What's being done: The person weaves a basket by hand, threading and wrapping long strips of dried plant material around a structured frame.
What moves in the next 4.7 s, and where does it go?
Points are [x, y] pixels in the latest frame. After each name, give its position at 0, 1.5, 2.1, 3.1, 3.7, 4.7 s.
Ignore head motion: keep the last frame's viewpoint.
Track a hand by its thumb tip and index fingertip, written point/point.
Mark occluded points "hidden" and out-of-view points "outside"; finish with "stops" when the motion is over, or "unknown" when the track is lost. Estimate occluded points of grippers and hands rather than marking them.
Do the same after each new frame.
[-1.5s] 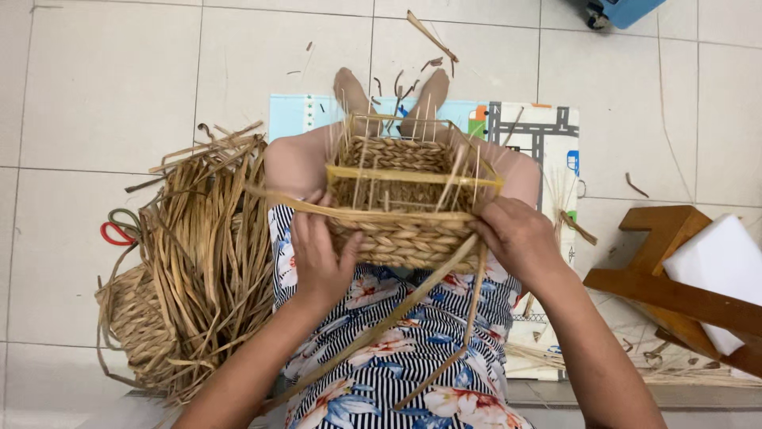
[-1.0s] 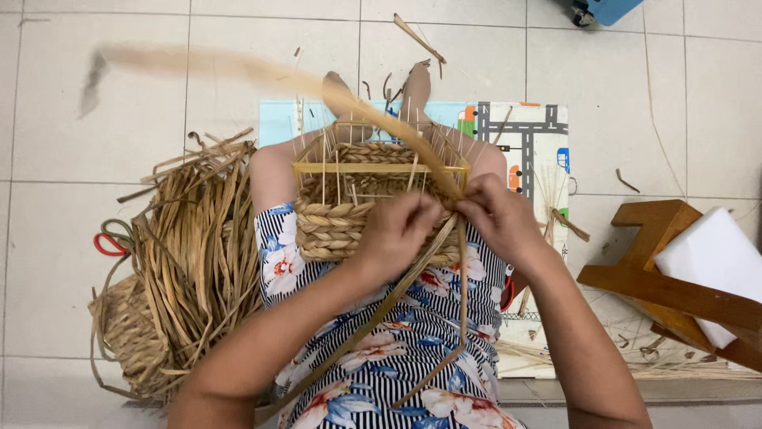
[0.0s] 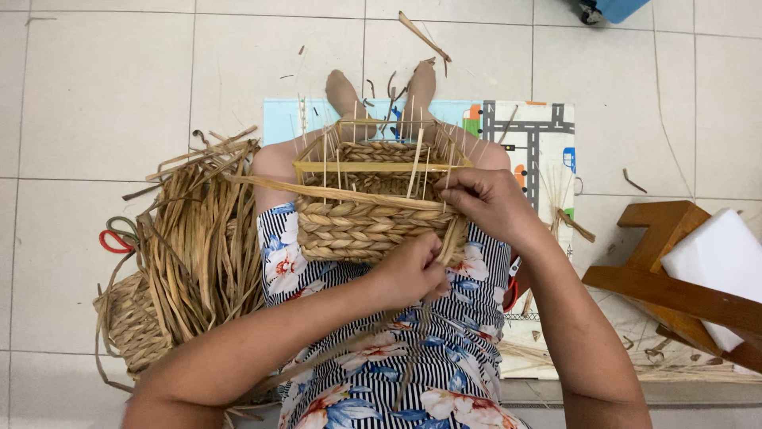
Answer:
long dried plant strip: [345, 346] hidden [386, 254] hidden hidden [308, 114]
flat dried plant strip: [327, 193] hidden [260, 199] [309, 144] [354, 121] [352, 220]
short dried plant strip: [421, 334] hidden hidden [261, 135] [256, 258] [371, 266]
left hand: [446, 267]/[443, 262] [431, 217]/[419, 220] [393, 207]/[393, 210] [389, 226]/[385, 223] [404, 216]/[403, 216] [315, 239]/[309, 227]
right hand: [446, 195]/[440, 188] [438, 204]/[439, 194] [426, 193]/[422, 184] [416, 197]/[424, 190] [421, 202]/[424, 190] [413, 188]/[415, 192]

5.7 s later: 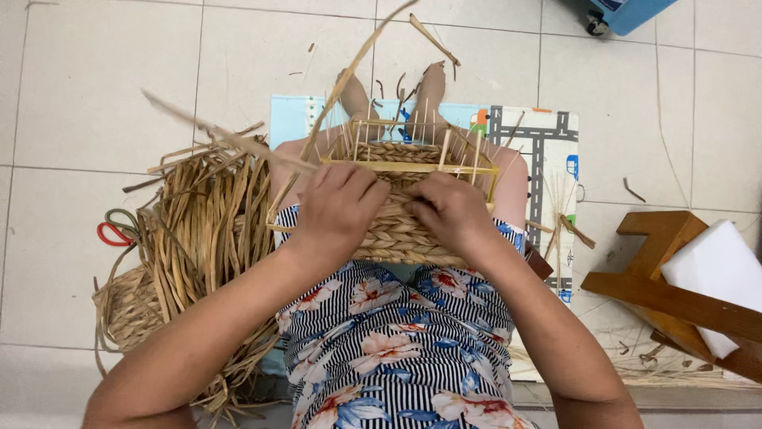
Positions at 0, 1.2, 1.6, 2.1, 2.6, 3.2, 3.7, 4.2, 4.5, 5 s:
long dried plant strip: [345, 77] hidden hidden [325, 291] [337, 292] [338, 281] [338, 282] [337, 280] [340, 281] [326, 290]
flat dried plant strip: [244, 143] [397, 95] [422, 323] [392, 317] [417, 303] [426, 235] [423, 234] [408, 207] [402, 207] [393, 206]
left hand: [372, 209]/[376, 202] [412, 206]/[416, 199] [419, 217]/[420, 208] [392, 95]/[389, 92] [415, 236]/[426, 236] [415, 221]/[432, 224] [403, 195]/[409, 198] [389, 140]/[408, 96] [404, 221]/[405, 219] [407, 189]/[402, 204]
right hand: [404, 206]/[407, 196] [422, 214]/[427, 196] [423, 234]/[432, 220] [425, 245]/[425, 232] [422, 245]/[427, 233] [427, 236]/[434, 231] [423, 246]/[432, 227] [433, 233]/[439, 222] [426, 224]/[433, 216] [396, 220]/[389, 204]

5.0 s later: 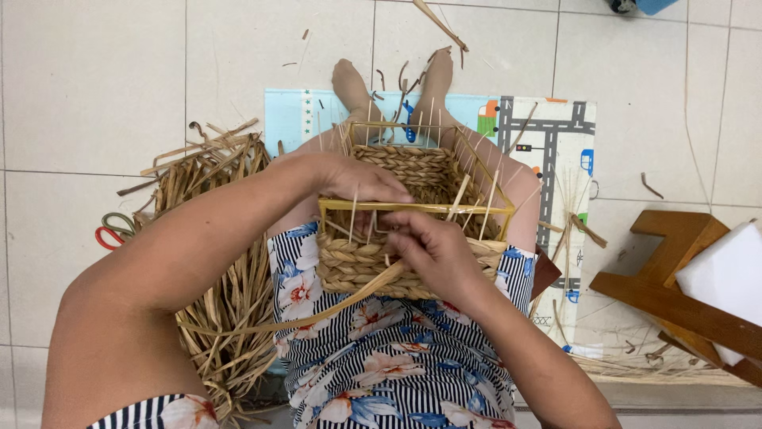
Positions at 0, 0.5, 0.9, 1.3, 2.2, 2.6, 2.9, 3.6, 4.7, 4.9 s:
woven basket on wire frame: [412, 212] [414, 217] [423, 211] [426, 214] [425, 209] [425, 211] [426, 212] stops
long dried plant strip: [321, 316] [311, 312] [245, 335] [360, 329] [374, 299] [264, 332] [221, 337] [202, 361] [215, 357] [204, 360]
flat dried plant strip: [389, 227] [379, 226] [400, 263] [410, 281] [376, 241] [359, 221] [253, 238] [259, 264] [256, 237] [252, 243]
left hand: [404, 203]/[400, 215] [413, 144]/[395, 155] [395, 294]/[403, 283] [424, 269]/[420, 236] [407, 258]/[412, 245] [361, 256]/[351, 222] [361, 228]/[354, 222] [376, 221]/[376, 215] [360, 230]/[363, 217] [361, 243]/[357, 223]
right hand: [393, 241]/[385, 222] [389, 244]/[394, 238] [406, 312]/[426, 293] [337, 423]/[291, 380] [425, 229]/[428, 221] [407, 222]/[404, 211] [406, 232]/[405, 223] [408, 220]/[408, 214] [391, 232]/[386, 221] [391, 221]/[385, 204]

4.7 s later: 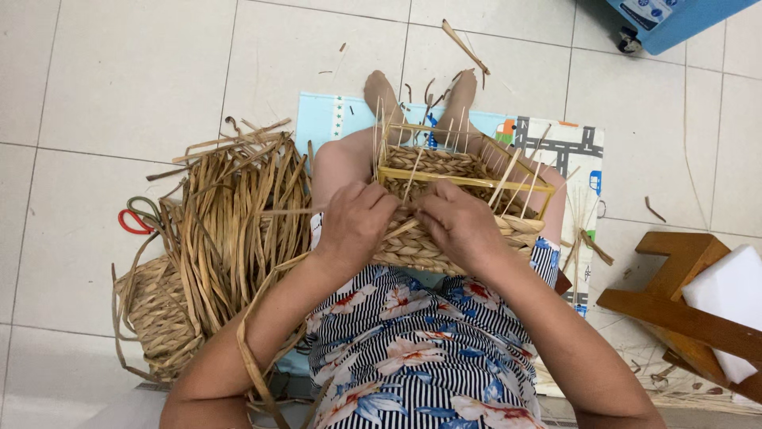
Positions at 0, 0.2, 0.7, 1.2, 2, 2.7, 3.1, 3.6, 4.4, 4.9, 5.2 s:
long dried plant strip: [244, 322] [239, 319] [226, 289] [287, 267] [256, 295] [278, 228] [271, 193] [251, 244] [277, 248] [363, 224] [352, 226]
flat dried plant strip: [292, 212] [292, 214] [379, 208] [374, 227] [366, 258] [380, 244] [374, 217] [323, 166] [345, 181] [356, 189] [329, 201]
left hand: [389, 215]/[394, 201] [392, 224]/[391, 204] [373, 205]/[375, 198] [386, 200]/[394, 180] [376, 212]/[366, 183] [377, 224]/[392, 253] [369, 200]/[368, 201] [367, 216]/[364, 207] [369, 186]/[370, 182] [341, 172]/[343, 167] [313, 206]/[310, 200]
right hand: [419, 217]/[416, 206] [420, 206]/[415, 190] [396, 220]/[406, 210] [412, 215]/[416, 210] [401, 215]/[398, 208] [401, 201]/[398, 192] [402, 203]/[401, 196] [388, 206]/[389, 200] [387, 200]/[393, 201] [398, 221]/[386, 198] [386, 238]/[381, 218]

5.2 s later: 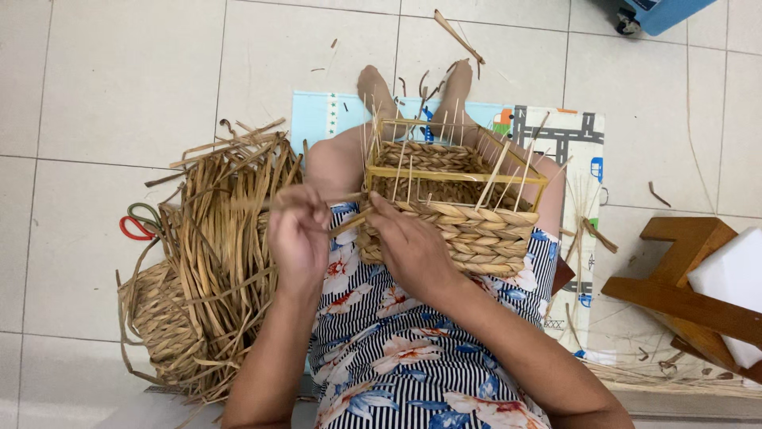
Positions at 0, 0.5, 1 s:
long dried plant strip: [345, 224] [337, 226] [265, 154]
flat dried plant strip: [321, 200] [398, 217] [390, 240]
left hand: [307, 205]/[303, 199] [365, 246]/[358, 234] [376, 181]/[376, 178]
right hand: [380, 235]/[374, 215] [418, 241]/[408, 234] [390, 272]/[385, 255]

